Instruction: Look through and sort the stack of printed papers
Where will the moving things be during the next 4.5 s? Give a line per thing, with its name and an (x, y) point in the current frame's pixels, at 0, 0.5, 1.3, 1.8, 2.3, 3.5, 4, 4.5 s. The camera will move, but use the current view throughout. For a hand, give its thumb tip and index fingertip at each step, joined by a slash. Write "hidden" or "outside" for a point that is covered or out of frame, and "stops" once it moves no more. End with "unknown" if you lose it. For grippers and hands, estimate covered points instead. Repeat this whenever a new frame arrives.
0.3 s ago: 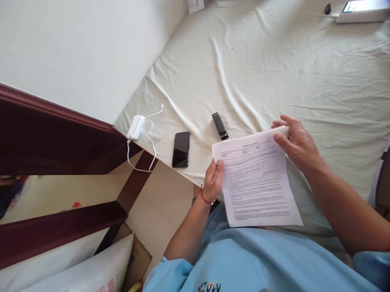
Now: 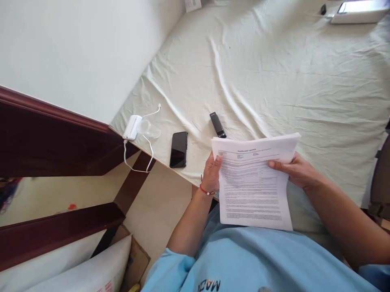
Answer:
stack of printed papers: (254, 180) (253, 178) (256, 184) (254, 177) (253, 167) (254, 175) (239, 160) (243, 151)
left hand: (221, 155)/(226, 147) (229, 157)/(233, 156) (230, 155)/(236, 159) (226, 156)/(225, 159) (224, 152)/(223, 156) (226, 161)/(226, 169) (207, 163)/(212, 166) (214, 167)/(217, 176)
right hand: (268, 161)/(262, 155) (266, 144)/(266, 138) (240, 139)/(242, 146) (231, 136)/(232, 140) (230, 128)/(230, 132) (245, 128)/(237, 122) (263, 139)/(257, 140) (265, 136)/(263, 142)

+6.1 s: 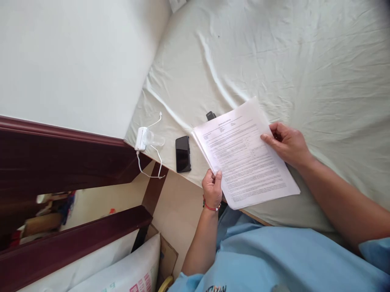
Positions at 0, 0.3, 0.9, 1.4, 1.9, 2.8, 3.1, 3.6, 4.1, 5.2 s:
left hand: (220, 171)/(222, 171) (216, 170)/(220, 175) (214, 169)/(216, 175) (216, 169)/(216, 172) (209, 169)/(200, 162) (213, 167)/(215, 167) (219, 168)/(218, 169) (213, 170)/(211, 172) (212, 169)/(215, 172) (208, 169)/(210, 175)
right hand: (261, 136)/(266, 136) (264, 134)/(273, 140) (272, 127)/(273, 128) (266, 132)/(270, 126) (267, 133)/(268, 130) (265, 135)/(269, 134) (263, 136)/(267, 136) (267, 135)/(265, 133) (271, 137)/(267, 137) (268, 133)/(268, 132)

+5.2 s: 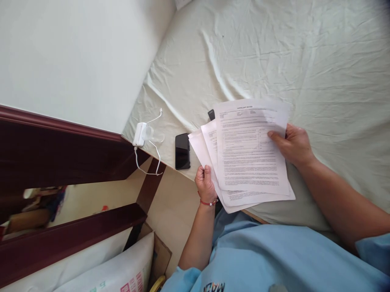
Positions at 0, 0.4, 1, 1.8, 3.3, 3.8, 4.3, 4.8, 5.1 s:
left hand: (208, 166)/(209, 173) (211, 166)/(200, 159) (216, 167)/(215, 165) (216, 166)/(215, 168) (212, 166)/(201, 160) (212, 165)/(201, 159) (213, 165)/(201, 160) (212, 165)/(204, 158) (213, 165)/(209, 160)

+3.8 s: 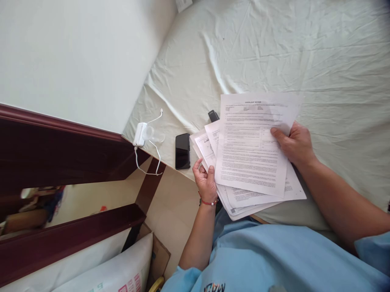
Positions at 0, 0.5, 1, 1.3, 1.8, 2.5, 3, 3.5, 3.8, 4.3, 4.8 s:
left hand: (212, 165)/(201, 159) (213, 165)/(201, 160) (212, 165)/(204, 158) (213, 165)/(209, 160) (210, 165)/(209, 162) (212, 166)/(214, 165) (213, 166)/(196, 158) (211, 165)/(210, 168) stops

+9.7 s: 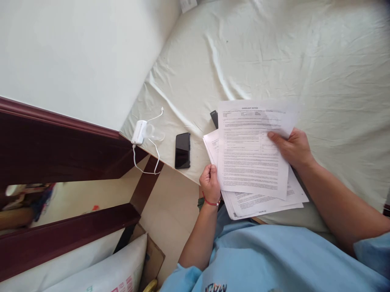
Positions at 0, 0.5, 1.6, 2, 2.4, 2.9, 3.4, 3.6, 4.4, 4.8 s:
stack of printed papers: (252, 157) (252, 156) (252, 156) (252, 156) (252, 156) (252, 157) (251, 157) (251, 157) (249, 163) (251, 166)
right hand: (267, 133)/(266, 130) (268, 133)/(267, 130) (268, 133)/(267, 129) (268, 133)/(268, 130) (269, 133)/(268, 131) (268, 134)/(268, 133) (267, 135)/(265, 136) (266, 135)/(265, 137) (263, 138)/(264, 140) (263, 141)/(263, 142)

